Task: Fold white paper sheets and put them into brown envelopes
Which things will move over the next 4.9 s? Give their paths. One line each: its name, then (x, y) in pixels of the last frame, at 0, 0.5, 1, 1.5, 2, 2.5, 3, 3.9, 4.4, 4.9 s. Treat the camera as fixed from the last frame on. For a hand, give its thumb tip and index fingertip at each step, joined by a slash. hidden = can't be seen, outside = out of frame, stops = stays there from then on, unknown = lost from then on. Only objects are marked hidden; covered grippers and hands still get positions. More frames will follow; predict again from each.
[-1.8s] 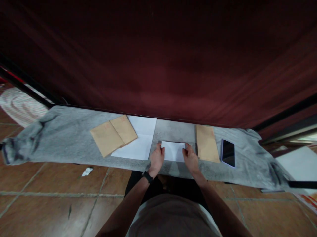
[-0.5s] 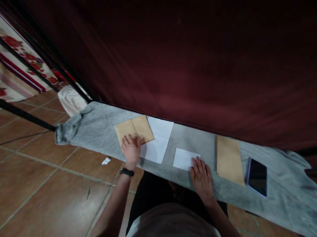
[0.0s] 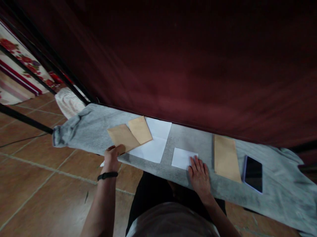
folded white paper sheet: (185, 159) (185, 160) (192, 159) (192, 159) (192, 159) (192, 159) (184, 161) stops
brown paper envelope: (123, 138) (153, 147) (166, 152) (164, 155) (168, 162) (169, 163) (158, 146) (154, 149) stops
left hand: (122, 144)/(119, 145) (160, 158)/(153, 161) (169, 164)/(164, 167) (172, 173)/(171, 174) (168, 177)/(171, 152) (172, 175)/(178, 154) (160, 158)/(167, 138) (160, 161)/(166, 144) (183, 182)/(180, 162) (183, 183)/(181, 162)
right hand: (191, 169)/(191, 159) (192, 168)/(192, 159) (179, 162)/(177, 160) (180, 164)/(177, 161) (186, 170)/(181, 167) (187, 169)/(184, 164) (189, 168)/(188, 160) (185, 166)/(185, 159) (186, 169)/(187, 159) (185, 164)/(186, 154)

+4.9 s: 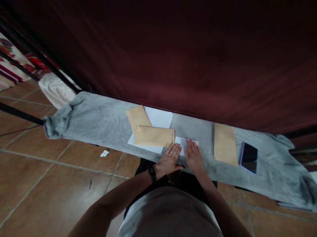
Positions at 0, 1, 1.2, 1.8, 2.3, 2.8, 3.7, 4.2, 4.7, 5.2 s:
left hand: (184, 169)/(181, 150) (194, 159)/(189, 143) (189, 155)/(187, 143) (188, 155)/(186, 143) (183, 152)/(185, 142) (186, 153)/(185, 141) (181, 165)/(179, 151) (181, 165)/(178, 151) (181, 162)/(181, 149) (186, 166)/(188, 154)
right hand: (186, 151)/(187, 142) (188, 155)/(188, 144) (190, 153)/(189, 143) (194, 153)/(196, 144) (184, 149)/(184, 141) (192, 151)/(194, 142) unknown

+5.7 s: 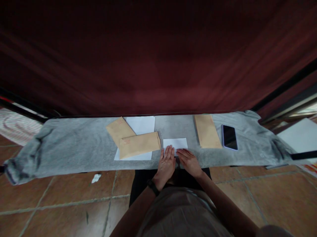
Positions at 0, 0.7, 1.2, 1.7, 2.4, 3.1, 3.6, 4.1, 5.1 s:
folded white paper sheet: (176, 146) (176, 147) (175, 147) (175, 148) (176, 146) (176, 147) (180, 140) (173, 148) hidden
brown paper envelope: (140, 144) (140, 144) (140, 144) (143, 146) (151, 155) (143, 155) (142, 155) (141, 155) (157, 152)
left hand: (174, 159)/(174, 149) (173, 156)/(170, 144) (155, 152)/(151, 133) (157, 150)/(153, 131) (165, 167)/(169, 151) (152, 160)/(150, 142) (151, 161)/(149, 142) (151, 160)/(148, 142) (166, 160)/(166, 141)
right hand: (181, 158)/(175, 155) (181, 150)/(182, 141) (181, 150)/(183, 140) (181, 148)/(180, 140) unknown

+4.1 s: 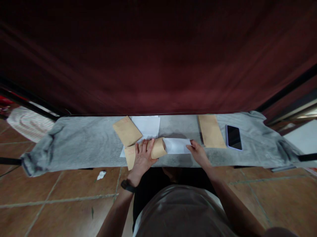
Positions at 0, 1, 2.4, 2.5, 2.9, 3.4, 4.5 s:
brown paper envelope: (146, 152) (162, 150) (177, 135) (177, 136) (175, 138) stops
left hand: (156, 158)/(154, 140) (170, 158)/(170, 139) (181, 153)/(177, 151) (179, 153)/(175, 150) (173, 153)/(170, 148) (179, 143)/(178, 135) (180, 146)/(181, 138)
right hand: (187, 146)/(188, 147) (180, 148)/(178, 149) (186, 149)/(185, 147) (188, 149)/(187, 148) (188, 151)/(183, 145) (182, 155)/(177, 149) (183, 155)/(178, 150)

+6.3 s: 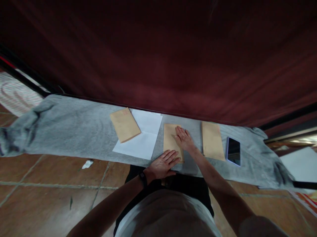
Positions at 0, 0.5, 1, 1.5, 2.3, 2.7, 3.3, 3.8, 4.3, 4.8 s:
left hand: (176, 174)/(180, 160) (176, 174)/(180, 159) (168, 169)/(171, 159) (166, 166)/(171, 160) (166, 165)/(171, 160) (167, 163)/(170, 160) (167, 159)/(170, 157) (167, 160)/(171, 158) (177, 172)/(180, 160) (169, 169)/(172, 157)
right hand: (177, 137)/(175, 129) (178, 151)/(175, 142) (183, 166)/(177, 157) (167, 137)/(165, 130) (172, 167)/(167, 156) (177, 162)/(173, 159) (177, 160)/(174, 156) (176, 170)/(173, 159) (180, 169)/(177, 158) (174, 171)/(172, 159)

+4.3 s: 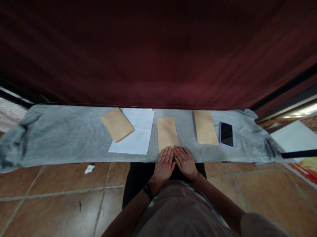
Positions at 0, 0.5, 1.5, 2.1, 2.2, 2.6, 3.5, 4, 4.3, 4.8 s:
brown paper envelope: (167, 134) (167, 134) (167, 134) (176, 124) (172, 126) (169, 134) stops
left hand: (173, 162)/(175, 150) (166, 161)/(167, 149) (164, 148)/(160, 140) (172, 142)/(168, 139) (173, 145)/(169, 141) (165, 149)/(163, 141) (174, 129)/(175, 122) (176, 133)/(178, 126) (177, 143)/(179, 136) (177, 163)/(177, 151)
right hand: (176, 159)/(172, 149) (170, 161)/(167, 151) (174, 155)/(172, 150) (178, 142)/(177, 144) (177, 144)/(176, 145) (176, 151)/(172, 153) (173, 157)/(171, 147) (174, 158)/(171, 148) (176, 157)/(172, 149) (178, 152)/(174, 146)

